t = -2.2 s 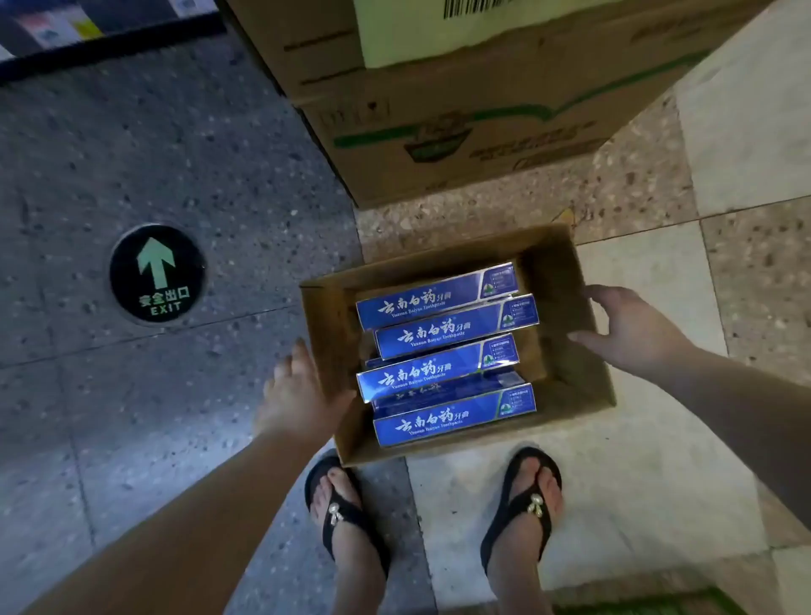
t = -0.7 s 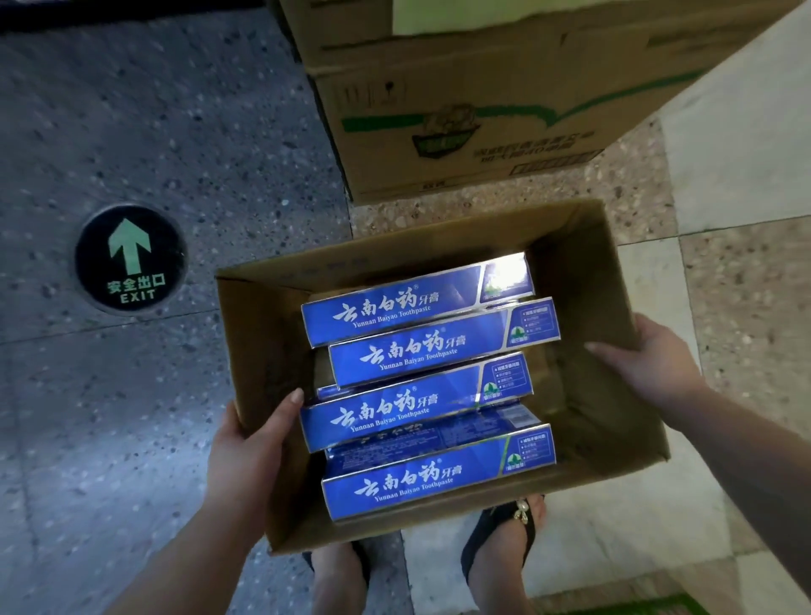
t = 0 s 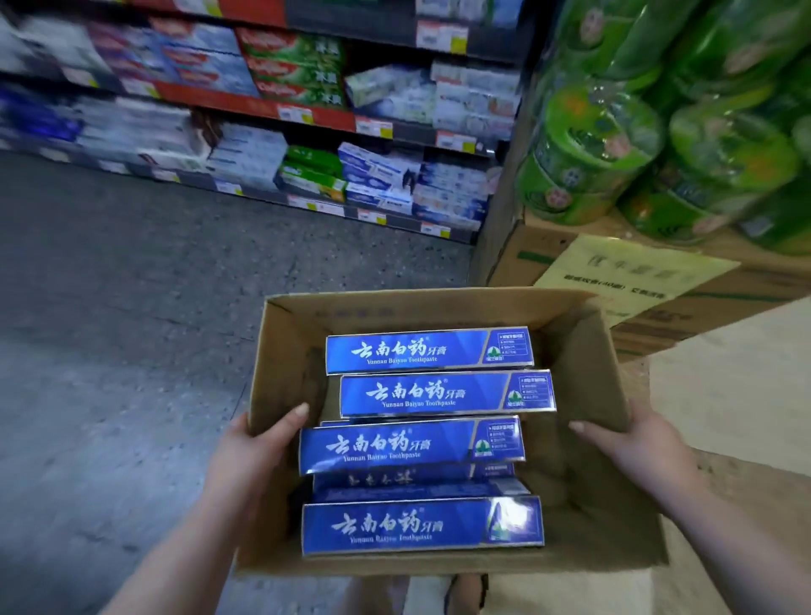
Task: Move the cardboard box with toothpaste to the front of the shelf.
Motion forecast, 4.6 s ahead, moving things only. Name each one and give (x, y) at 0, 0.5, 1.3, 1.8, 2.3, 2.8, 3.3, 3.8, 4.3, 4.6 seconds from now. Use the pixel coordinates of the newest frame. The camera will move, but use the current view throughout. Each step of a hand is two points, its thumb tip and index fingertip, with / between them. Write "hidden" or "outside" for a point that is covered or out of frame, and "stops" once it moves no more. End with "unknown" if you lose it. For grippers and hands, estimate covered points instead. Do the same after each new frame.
open cardboard box: (446, 431) (152, 516) outside outside outside outside outside outside (49, 194) (62, 202)
blue toothpaste carton: (422, 524) outside outside outside outside outside outside outside (23, 213) (38, 220)
blue toothpaste carton: (412, 444) (98, 539) outside outside outside outside outside outside (41, 203) (56, 211)
blue toothpaste carton: (447, 393) (152, 401) outside outside outside outside outside outside (58, 190) (71, 198)
blue toothpaste carton: (430, 350) (113, 323) outside outside outside outside outside (3, 134) (62, 177) (75, 186)
left hand: (313, 405)/(291, 408) outside outside outside outside outside outside outside (8, 182)/(11, 187) (23, 191)/(29, 195)
right hand: (570, 424)/(597, 412) (412, 360)/(473, 334) outside outside outside outside outside (24, 160)/(56, 170) (82, 204)/(110, 210) (94, 214)/(119, 217)

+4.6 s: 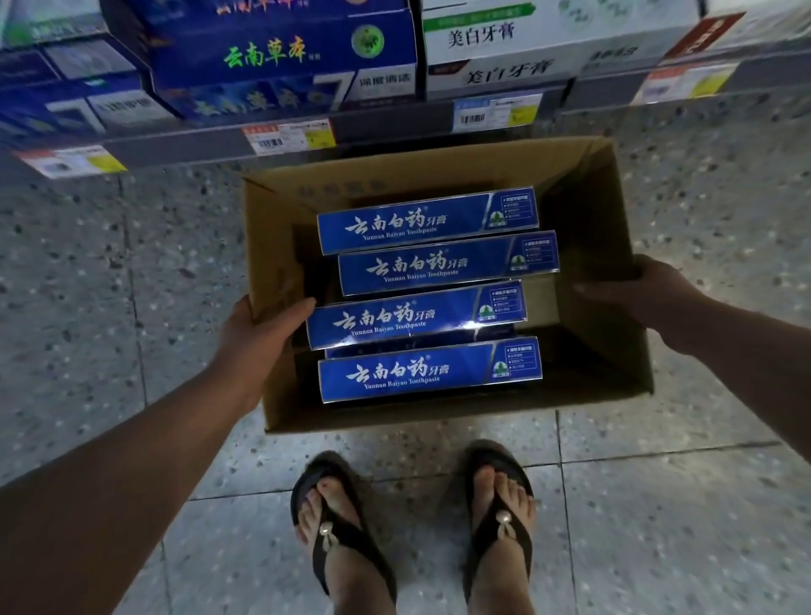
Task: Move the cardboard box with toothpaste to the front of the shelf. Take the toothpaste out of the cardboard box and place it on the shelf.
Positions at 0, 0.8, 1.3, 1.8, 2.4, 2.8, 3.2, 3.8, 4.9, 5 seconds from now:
blue toothpaste carton: (430, 369) (430, 364) (424, 362) (500, 358) (578, 317) hidden hidden hidden hidden hidden
blue toothpaste carton: (417, 314) (417, 305) (417, 305) (417, 305) (406, 310) (406, 402) hidden hidden hidden hidden
left hand: (315, 298)/(290, 292) (360, 384)/(348, 340) (375, 362)/(348, 313) (350, 313)/(336, 277) (385, 331)/(369, 279) (297, 466)/(267, 337) unknown
right hand: (572, 290)/(595, 266) (531, 375)/(524, 332) (495, 371)/(480, 310) (576, 372)/(559, 312) (638, 371)/(636, 303) unknown

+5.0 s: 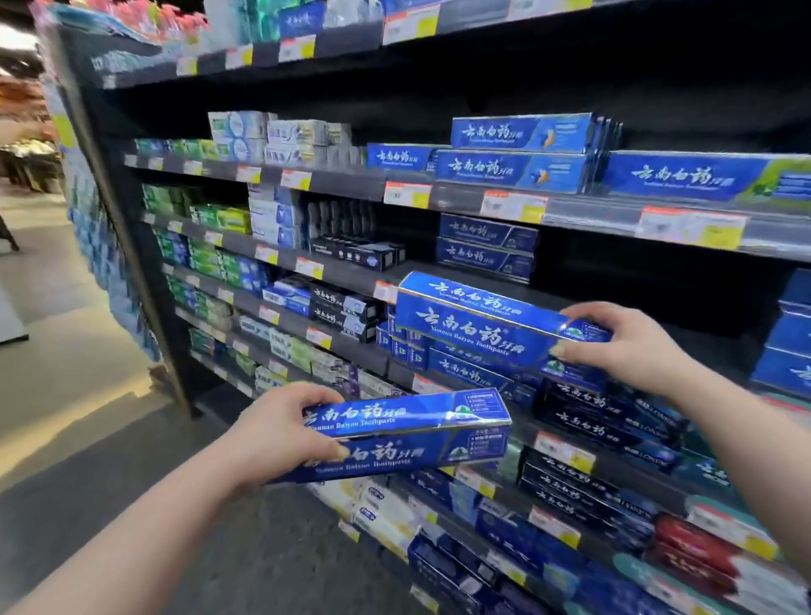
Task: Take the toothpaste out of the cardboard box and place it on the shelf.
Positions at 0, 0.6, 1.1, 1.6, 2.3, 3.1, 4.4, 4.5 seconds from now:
blue toothpaste carton: (503, 327) (470, 262) (455, 261) (456, 251) stops
blue toothpaste carton: (395, 435) (436, 340) (411, 323) (426, 285) (458, 274) (453, 270) (452, 260) (452, 260)
left hand: (347, 451)/(348, 403) (398, 349)/(401, 322) (381, 333)/(389, 307) (398, 291)/(409, 267) (441, 270)/(452, 251) (420, 266)/(412, 269) (424, 256)/(418, 232) (429, 258)/(428, 239)
right hand: (548, 353)/(555, 322) (503, 277)/(514, 258) (499, 274)/(516, 258) (530, 277)/(551, 270) (532, 300)/(539, 298) (498, 291)/(504, 293) (510, 282)/(535, 278) (515, 287)/(544, 284)

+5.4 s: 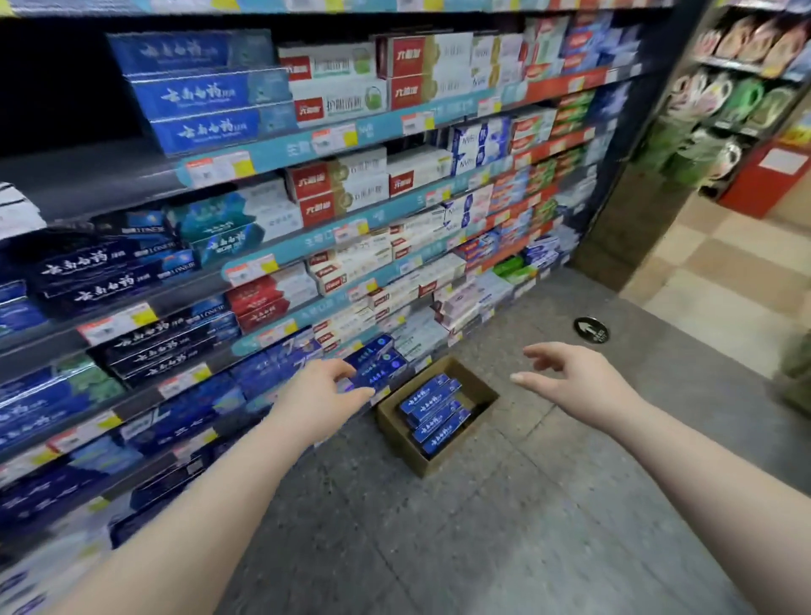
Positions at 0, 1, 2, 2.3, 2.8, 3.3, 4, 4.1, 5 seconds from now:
blue toothpaste carton: (432, 403) (432, 403) (432, 403) (432, 403) (433, 406) (455, 385) (445, 363) (445, 360) (414, 269)
blue toothpaste carton: (424, 392) (424, 392) (424, 392) (424, 392) (424, 392) (424, 392) (436, 395) (442, 394) (453, 326)
left hand: (373, 380)/(356, 364) (438, 309)/(422, 311) (443, 390)/(433, 389) (443, 407)/(433, 406) (435, 411)/(426, 409) (424, 408)/(408, 402) (429, 413)/(414, 406) (434, 414)/(417, 406) (463, 367)/(433, 363)
right hand: (508, 376)/(518, 350) (508, 299)/(503, 292) (462, 368)/(453, 366) (456, 388)/(447, 379) (453, 396)/(442, 383) (475, 380)/(465, 370) (466, 364)/(459, 351) (467, 361)/(458, 348) (450, 258)/(428, 245)

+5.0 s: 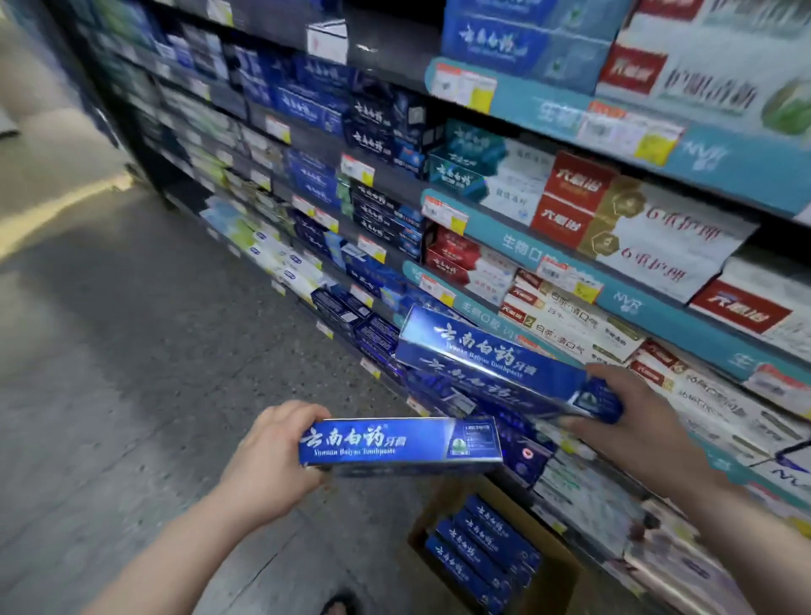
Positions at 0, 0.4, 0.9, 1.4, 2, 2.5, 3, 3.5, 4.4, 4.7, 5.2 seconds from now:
blue toothpaste carton: (507, 368) (310, 215) (198, 63) outside outside outside outside stops
blue toothpaste carton: (400, 445) (165, 292) (52, 118) (127, 19) outside outside outside outside outside outside outside
left hand: (322, 466)/(333, 421) (99, 340)/(117, 300) (26, 166)/(27, 127) (95, 55)/(104, 34) (143, 25)/outside (166, 4)/outside outside outside outside outside outside
right hand: (559, 422)/(566, 375) (367, 264)/(364, 208) (231, 102)/(245, 63) outside outside outside outside outside outside stops

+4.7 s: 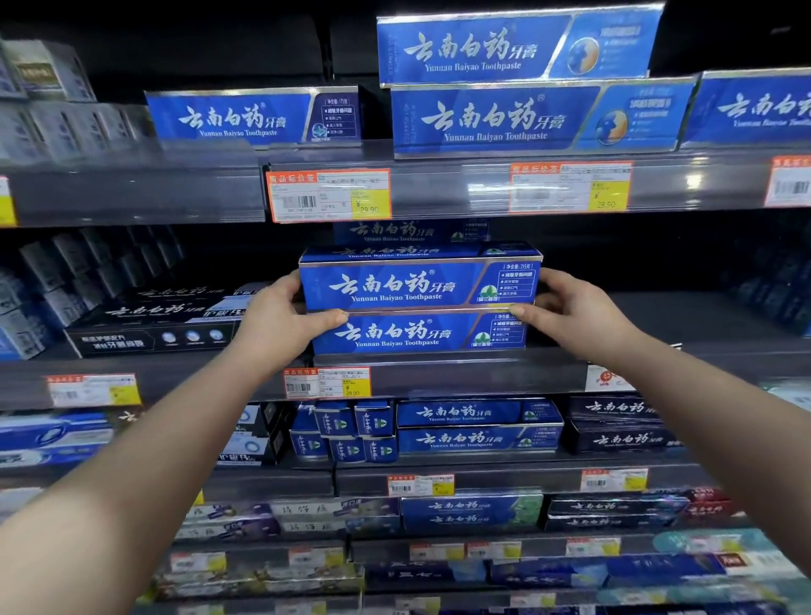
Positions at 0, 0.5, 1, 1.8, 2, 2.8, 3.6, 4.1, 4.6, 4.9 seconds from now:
left hand: (348, 309)/(331, 281) (347, 314)/(303, 264) (632, 482)/(597, 444) outside outside outside outside outside outside outside
right hand: (509, 307)/(512, 272) (516, 314)/(527, 276) outside unknown

